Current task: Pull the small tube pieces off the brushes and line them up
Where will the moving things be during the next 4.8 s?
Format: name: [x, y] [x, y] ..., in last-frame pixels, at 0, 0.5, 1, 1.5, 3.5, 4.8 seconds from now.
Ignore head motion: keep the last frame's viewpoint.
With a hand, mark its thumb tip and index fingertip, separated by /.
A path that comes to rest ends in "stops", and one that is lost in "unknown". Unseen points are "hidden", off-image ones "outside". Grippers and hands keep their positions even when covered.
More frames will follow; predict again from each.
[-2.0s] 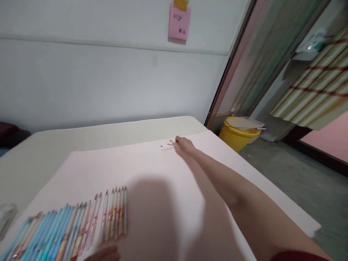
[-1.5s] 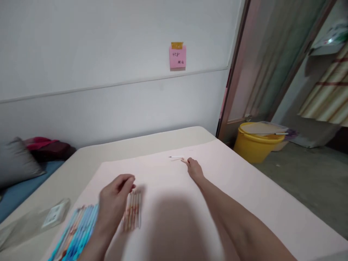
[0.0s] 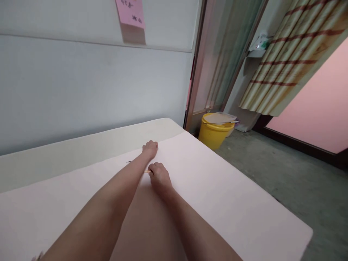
peach pen barrel with brown end: [149, 172] [147, 170] [145, 172] [143, 174] [140, 175] [137, 167]
left hand: [157, 148]/[158, 148] [122, 160]/[121, 160] unknown
right hand: [152, 171]/[149, 172] [151, 171]/[150, 171] [149, 172]/[146, 172] [148, 173]/[146, 172] [144, 177]/[141, 176] [143, 168]/[142, 169]

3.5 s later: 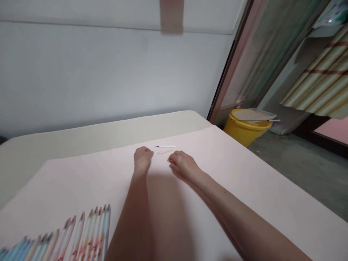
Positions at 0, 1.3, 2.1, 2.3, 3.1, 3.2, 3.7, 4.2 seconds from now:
peach pen barrel with brown end: [171, 161] [170, 152] [169, 152] [169, 153] [176, 150] [178, 148] [173, 139] [167, 144]
left hand: [154, 157]/[154, 156] [161, 146]/[160, 144] [167, 147]/[164, 142] [168, 148]/[164, 142] [155, 147]/[155, 141] [159, 149]/[157, 142] [159, 154]/[156, 152] [160, 153]/[157, 151]
right hand: [175, 163]/[172, 162] [175, 155]/[174, 156] [174, 155]/[174, 157] [174, 156]/[174, 156] [179, 153]/[179, 155] [181, 151]/[181, 153] [176, 141]/[176, 141] [172, 144]/[169, 145]

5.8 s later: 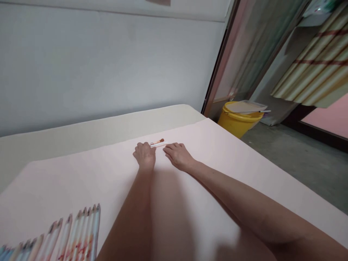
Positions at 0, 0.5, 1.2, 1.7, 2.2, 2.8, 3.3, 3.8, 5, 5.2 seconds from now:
gray pen barrel: [96, 236] [96, 236] [96, 236] [96, 236] [96, 236] [96, 236] [96, 236] [96, 236] [98, 232] [97, 254]
short translucent pen tip tube: [98, 210] [98, 210] [98, 210] [98, 210] [98, 210] [98, 210] [98, 210] [98, 210] [98, 213] [96, 227]
left hand: [153, 147]/[150, 148] [153, 146]/[149, 149] [152, 183]/[151, 182] unknown
right hand: [167, 154]/[165, 152] [164, 152]/[167, 152] [164, 152]/[165, 152] [166, 182]/[163, 183] [168, 200]/[167, 204] [160, 153]/[160, 152] [155, 146]/[157, 146] [157, 152]/[159, 151] [94, 259]/[102, 240] outside

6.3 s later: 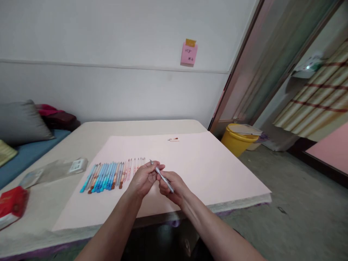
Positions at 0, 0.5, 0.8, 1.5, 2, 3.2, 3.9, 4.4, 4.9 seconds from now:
gray pen barrel: [167, 183] [167, 183] [168, 183] [168, 185] [168, 183] [170, 182] [169, 183] [173, 183] [176, 181]
thin white refill with dark tip: hidden hidden hidden hidden hidden hidden [159, 172] [154, 169] [150, 168]
short translucent pen tip tube: [156, 168] [155, 162] [157, 163] [155, 164] [156, 164] [156, 163] [153, 165] [146, 164] [142, 163]
left hand: [157, 163]/[158, 164] [157, 164]/[158, 161] [156, 161]/[158, 160] [155, 162]/[155, 163] [154, 161]/[156, 161] [156, 162]/[159, 162] [154, 162]/[154, 164] [147, 160]/[147, 161] [143, 161]/[142, 162]
right hand: [160, 170]/[159, 178] [160, 169]/[158, 177] [161, 170]/[160, 177] [161, 172]/[160, 178] [162, 172]/[160, 177] [162, 170]/[161, 176] [161, 171]/[160, 178] [163, 176]/[162, 180] [167, 171]/[166, 176]

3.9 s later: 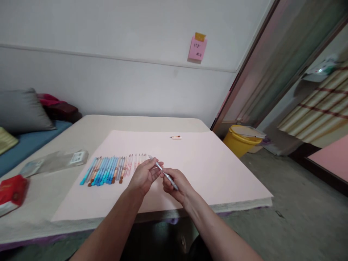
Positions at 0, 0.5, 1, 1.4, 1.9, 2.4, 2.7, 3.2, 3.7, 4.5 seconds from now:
gray pen barrel: [171, 181] [175, 182] [178, 179] [171, 178] [172, 176] [175, 173] [177, 173] [178, 173] [180, 173] [175, 168]
thin white refill with dark tip: [162, 170] [156, 166] [152, 164] [158, 168] [161, 168] [162, 166] stops
short translucent pen tip tube: [155, 162] [147, 160] [143, 159] [150, 163] [153, 164] [151, 162] [150, 161] [149, 161] [149, 160] [156, 165]
left hand: [157, 159]/[156, 161] [149, 157]/[149, 158] [145, 157]/[144, 158] [155, 162]/[154, 164] [159, 163]/[158, 164] [155, 161]/[153, 161] [151, 160]/[149, 160] [150, 160]/[148, 160] [151, 159]/[149, 159] [163, 164]/[163, 164]
right hand: [164, 169]/[163, 175] [166, 173]/[164, 178] [170, 169]/[168, 174] [164, 169]/[166, 173] [167, 170]/[166, 172] [168, 168]/[171, 171] [170, 168]/[173, 170] stops

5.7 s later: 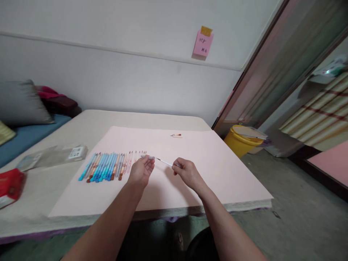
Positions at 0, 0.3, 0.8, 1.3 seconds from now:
thin white refill with dark tip: [166, 163] [165, 159] [159, 165] [161, 163]
short translucent pen tip tube: [149, 157] [151, 159] [160, 164] [158, 163]
left hand: [148, 156]/[149, 157] [153, 159]/[153, 158] [163, 165]/[162, 163] [163, 166]/[161, 162]
right hand: [176, 168]/[175, 172] [174, 165]/[174, 168] [167, 169]/[168, 172] [168, 168]/[168, 171]

